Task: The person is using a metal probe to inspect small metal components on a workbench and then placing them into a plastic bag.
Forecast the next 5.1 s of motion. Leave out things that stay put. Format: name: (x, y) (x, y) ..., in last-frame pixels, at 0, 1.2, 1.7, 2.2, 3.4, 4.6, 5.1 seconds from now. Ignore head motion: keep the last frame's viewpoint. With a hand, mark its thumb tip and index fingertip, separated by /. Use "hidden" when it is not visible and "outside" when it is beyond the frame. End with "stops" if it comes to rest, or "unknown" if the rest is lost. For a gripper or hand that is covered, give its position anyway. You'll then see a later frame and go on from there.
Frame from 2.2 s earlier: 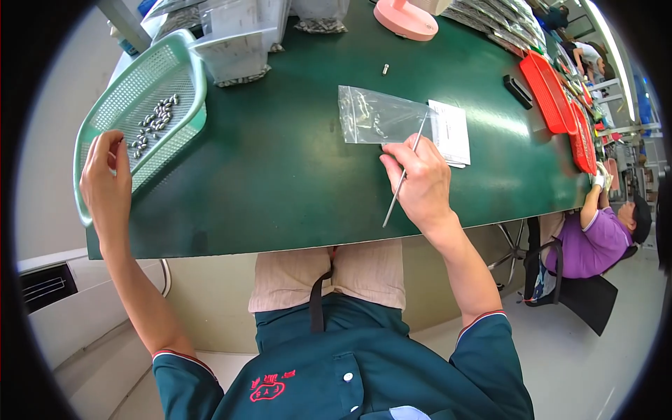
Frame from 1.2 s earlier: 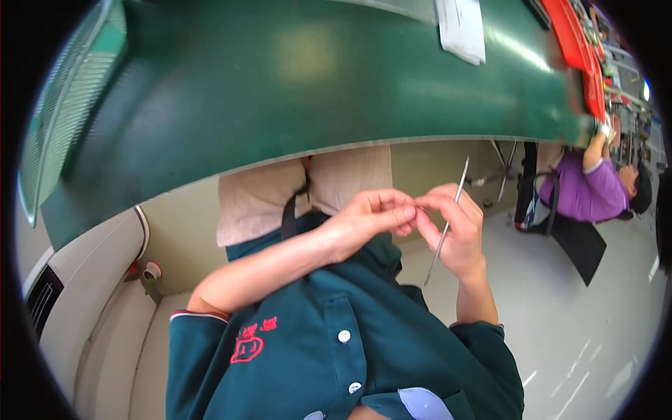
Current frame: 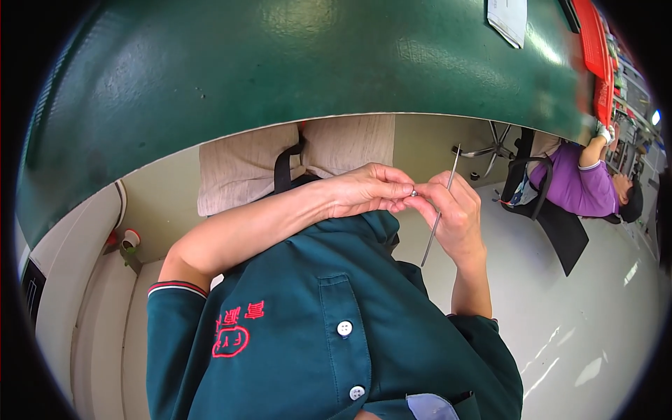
thin metal probe: (441, 207) (528, 166) (547, 82) (535, 62) stops
clear plastic zip bag: outside outside outside outside (554, 218) (536, 164) (509, 161)
small metal component: (414, 192) (137, 51) hidden hidden hidden hidden hidden
left hand: (407, 187)/(412, 195) (138, 69)/(116, 35) unknown
right hand: (409, 201)/(420, 191) (514, 127)/(521, 90) (540, 60)/(548, 46) (539, 39)/(542, 16) (564, 253)/(582, 265) (515, 187)/(511, 174) (510, 165)/(503, 157)

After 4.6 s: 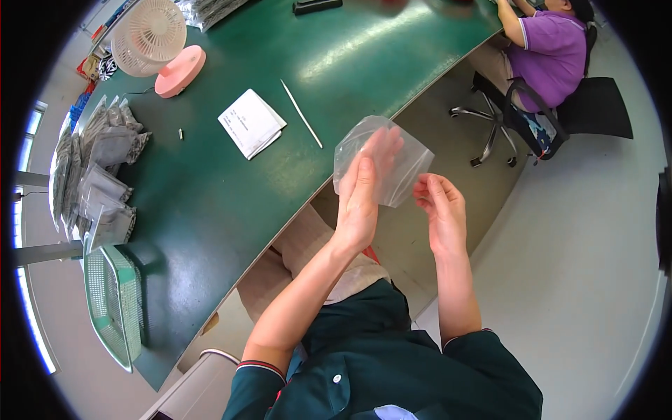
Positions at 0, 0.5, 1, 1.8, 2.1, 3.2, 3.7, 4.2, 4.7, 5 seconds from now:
clear plastic zip bag: (382, 161) (384, 180) (439, 182) (391, 164) (393, 175) (439, 168) (358, 171) (336, 167) (320, 168) (289, 173)
left hand: (362, 157)/(378, 130) (382, 190)/(382, 183) (371, 198)/(365, 176) (363, 196)/(376, 173) (366, 206)/(365, 164) (384, 227)/(373, 177) (336, 160)/(343, 120) (310, 167)/(319, 123) (309, 180)/(325, 134) (273, 190)/(272, 123)
right hand: (428, 179)/(419, 173) (406, 171)/(394, 174) (401, 167)/(394, 170) (431, 171)/(409, 147) (432, 160)/(416, 163) (491, 134)/(467, 135) (446, 178)/(432, 172) (409, 193)/(334, 153) (398, 184)/(316, 128) (397, 198)/(301, 144)

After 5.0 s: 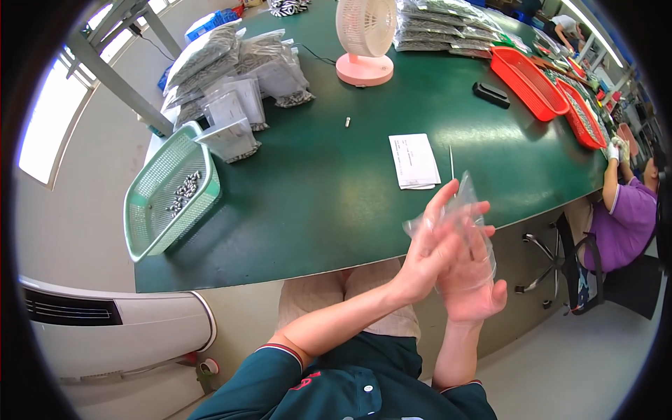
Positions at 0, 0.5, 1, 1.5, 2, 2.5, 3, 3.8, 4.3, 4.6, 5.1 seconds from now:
clear plastic zip bag: (457, 231) (461, 247) (478, 287) (471, 304) (486, 276) (482, 272) (483, 283) (489, 294) (457, 304) (455, 294) (366, 209)
left hand: (459, 238)/(460, 188) (451, 201)/(465, 176) (461, 241)/(478, 241) (473, 279)/(469, 273) (468, 274)/(460, 273) (459, 264)/(474, 262) (461, 269)/(473, 266) (441, 272)/(447, 273) (456, 292)/(453, 292) (454, 274)/(456, 268) (335, 239)/(375, 179)
right hand: (514, 286)/(469, 216) (484, 271)/(467, 248) (517, 273)/(508, 281) (481, 269)/(473, 275) (508, 294)/(501, 283) (512, 282)/(523, 271) (529, 276)/(525, 275) (504, 291)/(502, 294) (481, 270)/(482, 265) (473, 262)/(484, 233) (348, 234)/(346, 175)

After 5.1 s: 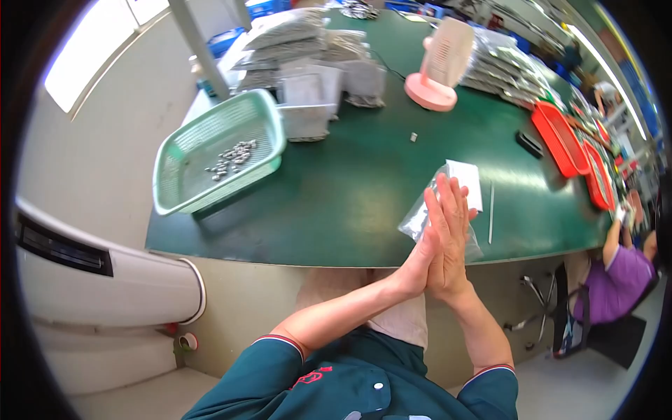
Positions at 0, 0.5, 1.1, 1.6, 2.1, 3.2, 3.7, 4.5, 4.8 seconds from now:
clear plastic zip bag: (436, 218) (244, 215) (164, 286) (143, 255) (199, 189) (193, 205) (194, 205) (186, 227) (187, 220)
green plastic basket: (219, 151) (219, 151) (213, 159) (178, 113) (219, 105) (249, 107) (234, 116) stops
pile of small metal components: (233, 159) (233, 159) (233, 159) (191, 136) (221, 143) (251, 148) (240, 157) (239, 162) (239, 163)
left hand: (425, 236)/(448, 195) (208, 224)/(224, 180) (155, 289)/(151, 279) (143, 257)/(143, 252) (184, 208)/(151, 189) (206, 237)/(208, 185) (211, 220)/(202, 176) (215, 214)/(190, 177) (198, 199)/(195, 193)
right hand: (427, 235)/(432, 185) (236, 282)/(219, 211) (256, 150)/(277, 179) (241, 108)/(247, 111) (300, 112)/(300, 124) (349, 126)/(349, 131) (329, 130)/(331, 134) unknown

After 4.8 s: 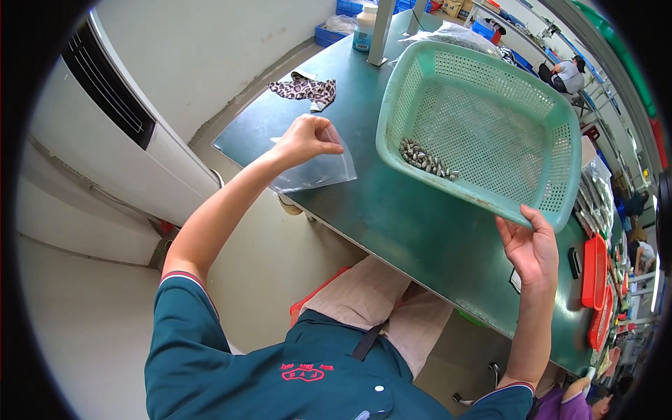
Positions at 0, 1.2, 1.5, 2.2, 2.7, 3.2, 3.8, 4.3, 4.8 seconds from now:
clear plastic zip bag: (313, 163) (338, 178) (337, 184) (340, 176) (335, 170) (359, 182) (357, 180) (349, 166) (350, 177)
green plastic basket: (479, 132) (478, 129) (478, 129) (477, 126) (472, 122) (485, 116) (486, 109) stops
pile of small metal components: (425, 160) (424, 158) (421, 158) (421, 150) (416, 154) (426, 148) (427, 149) (426, 141) (424, 139)
left hand: (336, 149)/(332, 139) (361, 151)/(357, 152) (372, 138)/(363, 129) (373, 179)/(367, 104) (367, 169)/(345, 116) (382, 174)/(360, 132) (383, 170)/(385, 137) (391, 139)/(368, 111) (395, 158)/(367, 92)
right hand: (522, 207)/(516, 206) (516, 203)/(510, 198) (511, 202)/(506, 196) (498, 193)/(494, 188) (499, 193)/(494, 189) (508, 193)/(506, 185) (522, 190)/(517, 182) (514, 181)/(510, 174) (509, 178)/(504, 172)

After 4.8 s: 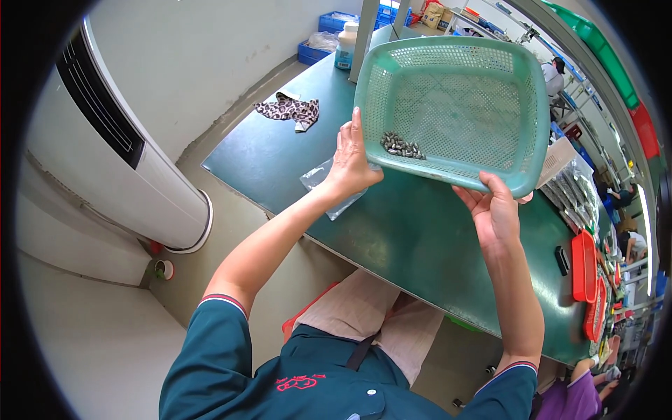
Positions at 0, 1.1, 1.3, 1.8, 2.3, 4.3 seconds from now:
clear plastic zip bag: (336, 187) (355, 175) (356, 172) (362, 168) (369, 163) (423, 195)
green plastic basket: (452, 114) (460, 83) (457, 72) (455, 64) (451, 60) (358, 123)
pile of small metal components: (401, 147) (412, 126) (409, 117) (407, 111) (363, 174) (420, 222)
left hand: (376, 168)/(348, 109) (386, 154)/(364, 87) (387, 150)/(364, 85) unknown
right hand: (481, 174)/(476, 170) (496, 145)/(490, 137) (495, 137)/(489, 127) (497, 130)/(493, 116) (490, 128)/(493, 113) (507, 273)/(517, 256)

